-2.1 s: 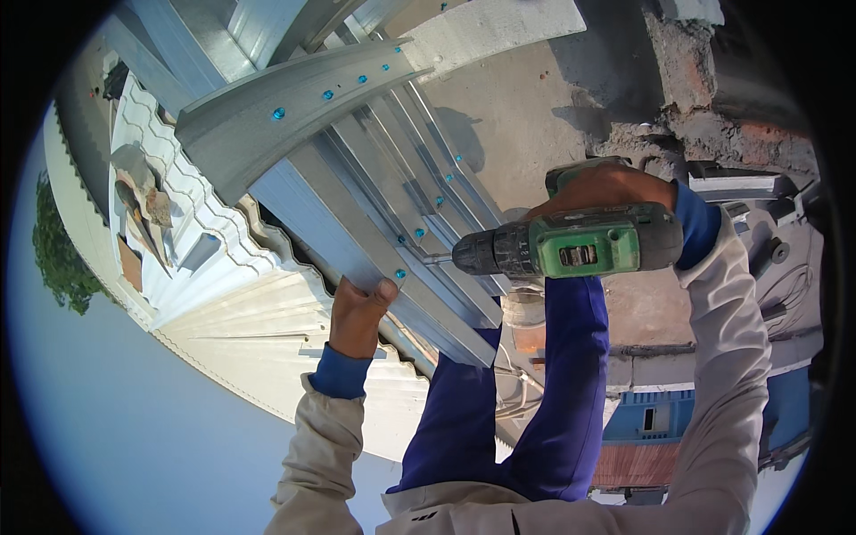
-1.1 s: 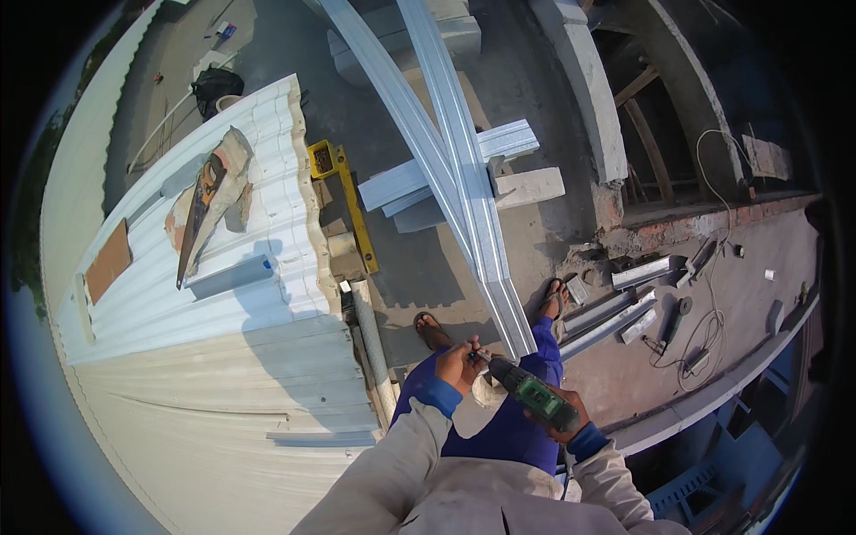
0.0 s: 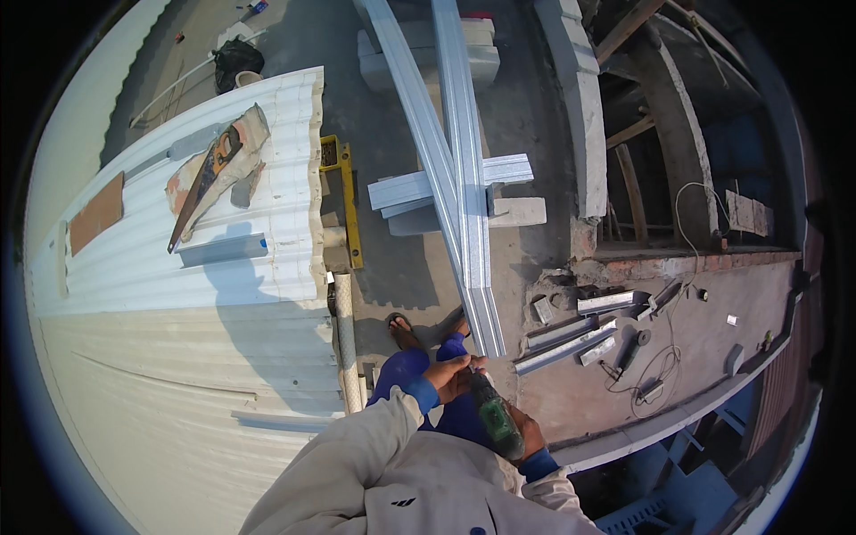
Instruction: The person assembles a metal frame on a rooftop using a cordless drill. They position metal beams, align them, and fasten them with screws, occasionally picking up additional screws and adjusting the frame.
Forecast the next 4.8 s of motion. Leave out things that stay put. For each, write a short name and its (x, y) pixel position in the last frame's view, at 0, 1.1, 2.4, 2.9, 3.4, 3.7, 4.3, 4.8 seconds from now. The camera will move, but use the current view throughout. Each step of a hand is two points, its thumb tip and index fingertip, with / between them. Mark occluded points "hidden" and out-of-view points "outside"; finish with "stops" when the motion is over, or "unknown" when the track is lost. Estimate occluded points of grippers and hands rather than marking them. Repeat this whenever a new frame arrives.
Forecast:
green cordless drill: (496, 417) (482, 396) (494, 388) (497, 379) (503, 356) (517, 346) (510, 340) (514, 337)
left hand: (466, 354)/(479, 360) (459, 223)/(451, 220) (456, 238)/(442, 231) (469, 245)/(450, 241) (478, 249)/(452, 248) (478, 252)/(453, 248) (445, 190)/(422, 192) (442, 140)/(425, 148)
right hand: (494, 433)/(500, 402) (463, 405)/(472, 395) (491, 400)/(499, 376) (490, 392)/(503, 365) (499, 367)/(508, 340) (510, 358)/(518, 333) (500, 356)/(507, 338) (501, 347)/(510, 328)

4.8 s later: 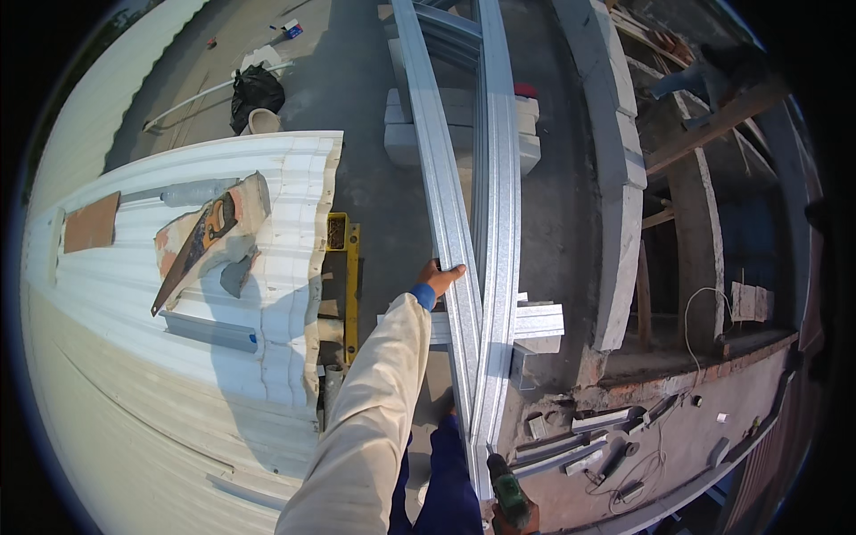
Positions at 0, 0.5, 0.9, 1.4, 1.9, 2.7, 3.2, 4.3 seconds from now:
green cordless drill: (508, 494) (495, 494) (486, 495) (483, 488) (475, 482) (475, 477) (473, 478) (486, 474)
left hand: (469, 266)/(446, 264) (450, 347)/(430, 343) (477, 409)/(459, 390) (477, 409)/(461, 392) (477, 406)/(460, 391) (478, 405)/(457, 388) (480, 406)/(458, 390) (488, 407)/(464, 388)
right hand: (494, 504)/(506, 483) (487, 508)/(498, 482) (479, 511)/(492, 484) (478, 502)/(491, 475) (470, 497)/(486, 468) (470, 493)/(484, 465) (470, 494)/(485, 465) (483, 491)/(491, 460)

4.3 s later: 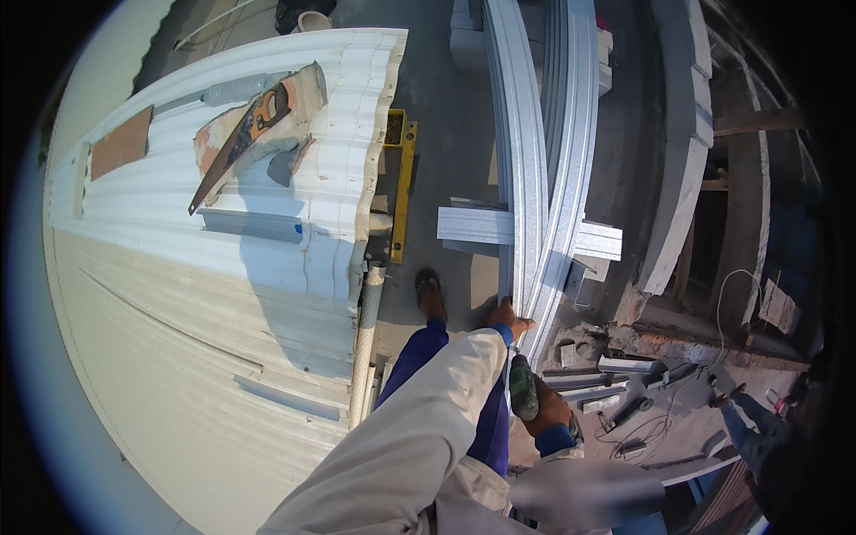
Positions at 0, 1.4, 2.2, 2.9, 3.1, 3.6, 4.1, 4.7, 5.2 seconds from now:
green cordless drill: (523, 389) (491, 384) (470, 386) (329, 324) (326, 329) (369, 329) (328, 275) hidden hidden
left hand: (532, 322)/(510, 298) (307, 323)/(308, 311) (431, 211)/(439, 198) (401, 97)/(409, 88) (465, 155)/(475, 151) (458, 116)/(462, 111) (524, 90)/(528, 95) (529, 13)/(531, 17) (429, 15)/(425, 17)
right hand: (517, 407)/(530, 376) (485, 402)/(496, 385) (448, 381)/(449, 382) (323, 310)/(316, 312) (317, 309)/(312, 305) (361, 314)/(354, 313) (326, 248)/(323, 250) (311, 163)/(305, 163) (456, 227)/(448, 236)

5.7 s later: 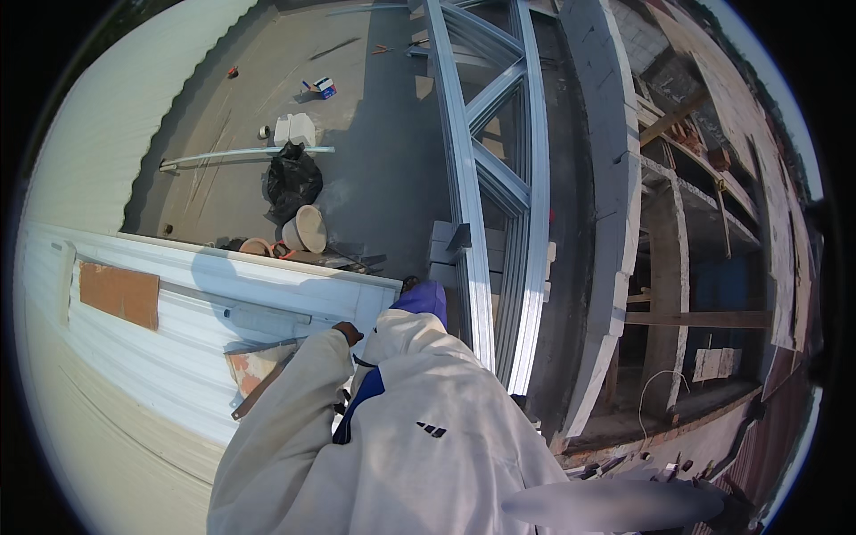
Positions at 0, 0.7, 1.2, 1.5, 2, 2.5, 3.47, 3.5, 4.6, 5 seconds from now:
green cordless drill: hidden hidden (521, 210) (475, 147) (449, 110) (370, 60) (344, 63) (345, 63) (350, 53) (336, 25)
handful of blue screws: hidden hidden hidden hidden hidden hidden (320, 110) (320, 110) (337, 30) (361, 24)
left hand: (363, 338)/(354, 337) (379, 208)/(375, 210) (352, 175)/(348, 181) (324, 187)/(320, 192) (346, 74)/(343, 79) (328, 83)/(326, 87) (324, 110)/(321, 109) (323, 111)/(320, 110) (339, 27)/(343, 29) (369, 21)/(374, 25)
right hand: (510, 417)/(510, 421) (515, 332)/(517, 337) (507, 219)/(512, 227) (464, 155)/(474, 162) (438, 112)/(450, 121) (370, 60)/(377, 57) (348, 63)/(355, 64) (348, 63)/(355, 64) (346, 54)/(358, 52) (330, 26)/(347, 23)

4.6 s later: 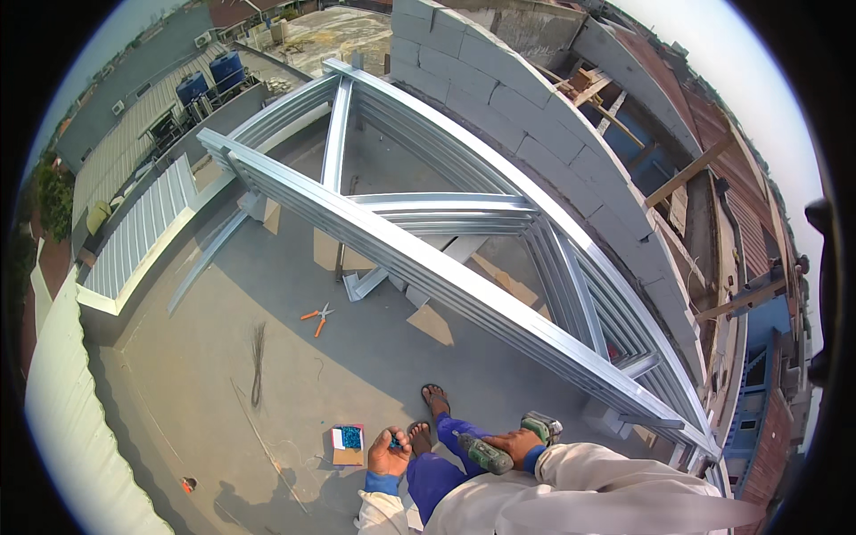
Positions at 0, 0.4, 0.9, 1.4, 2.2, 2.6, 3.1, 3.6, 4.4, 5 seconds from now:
green cordless drill: (490, 453) (543, 491) (623, 508) (670, 504) (709, 466) (716, 454) (721, 469) (724, 463) (722, 470) (715, 465)
handful of blue screws: (395, 443) (458, 420) (608, 439) (667, 447) (700, 426) (705, 418) (712, 444) (712, 442) (711, 452) hidden
left hand: (383, 433)/(392, 429) (466, 406)/(474, 401) (618, 430)/(618, 434) (674, 441)/(672, 440) (706, 424)/(703, 426) (709, 415)/(706, 417) (715, 437)/(713, 441) (715, 438)/(713, 441) (712, 449)/(711, 452) (698, 429)/(693, 436)
right hand: (495, 461)/(484, 437) (541, 500)/(547, 474) (617, 513)/(634, 496) (667, 504)/(677, 493) (708, 467)/(713, 460) (714, 458)/(719, 447) (720, 469)/(723, 463) (724, 465)/(724, 460) (722, 468)/(721, 469) (715, 465)/(715, 462)

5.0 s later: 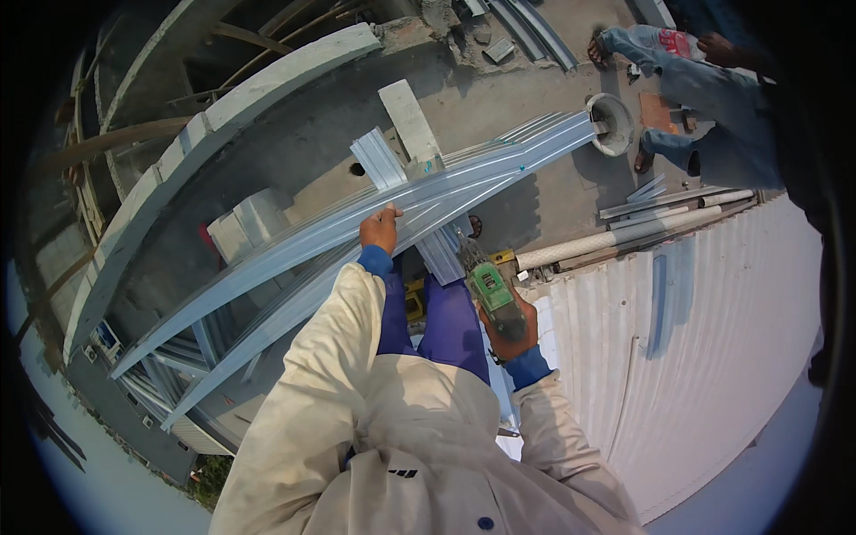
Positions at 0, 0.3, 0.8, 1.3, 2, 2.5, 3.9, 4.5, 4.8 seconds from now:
green cordless drill: (494, 293) (461, 262) (461, 246) (449, 245) (448, 241) (441, 245) (439, 241) (488, 297) (502, 287)
left hand: (391, 202)/(399, 216) (368, 173)/(364, 184) (369, 175)/(367, 188) (372, 178)/(369, 188) (372, 183)/(369, 191) (371, 183)/(367, 193) (353, 174)/(359, 175) (434, 208)/(446, 224) (474, 194)/(486, 210)
right hand: (481, 306)/(491, 279) (452, 282)/(461, 256) (452, 265)/(465, 230) (449, 257)/(455, 222) (452, 253)/(458, 220) (443, 257)/(452, 221) (446, 252)/(451, 224) (467, 315)/(473, 290) (506, 288)/(513, 249)

